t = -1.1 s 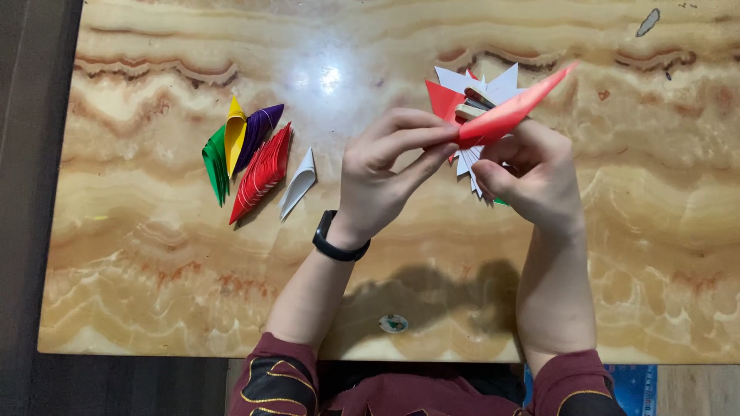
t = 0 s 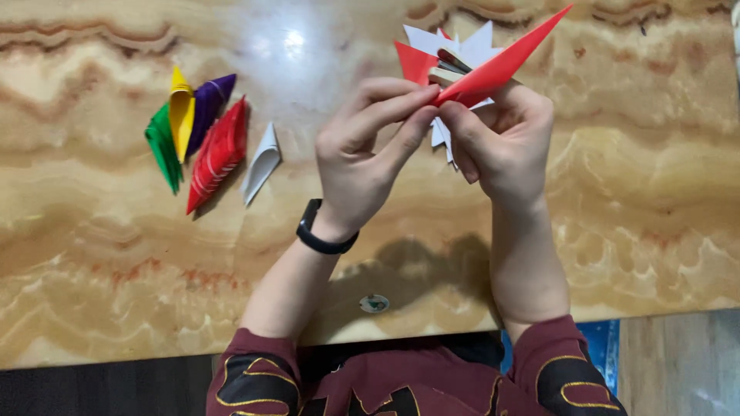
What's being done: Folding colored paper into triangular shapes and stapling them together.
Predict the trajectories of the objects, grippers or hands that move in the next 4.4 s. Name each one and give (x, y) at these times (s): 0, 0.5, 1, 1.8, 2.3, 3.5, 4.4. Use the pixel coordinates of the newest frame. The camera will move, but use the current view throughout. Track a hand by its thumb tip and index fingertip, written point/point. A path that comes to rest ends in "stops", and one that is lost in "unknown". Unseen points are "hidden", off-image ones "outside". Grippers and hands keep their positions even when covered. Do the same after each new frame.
red folded paper: (497, 69) (506, 78) (504, 84) (465, 68) (401, 44) (480, 87) (413, 55)
small cream stapler: (450, 72) (450, 72) (450, 72) (450, 72) (460, 65) (447, 127) (470, 96)
left hand: (433, 118)/(433, 92) (442, 130)/(442, 105) (451, 138)/(440, 103) (398, 99)/(399, 82) (359, 70)/(360, 57) (414, 116)/(420, 101) (386, 90)/(379, 59)
right hand: (453, 109)/(451, 97) (467, 115)/(464, 114) (473, 111)/(466, 111) (498, 79)/(480, 66) (441, 78)/(455, 53) (434, 148)/(445, 102) (473, 119)/(467, 78)

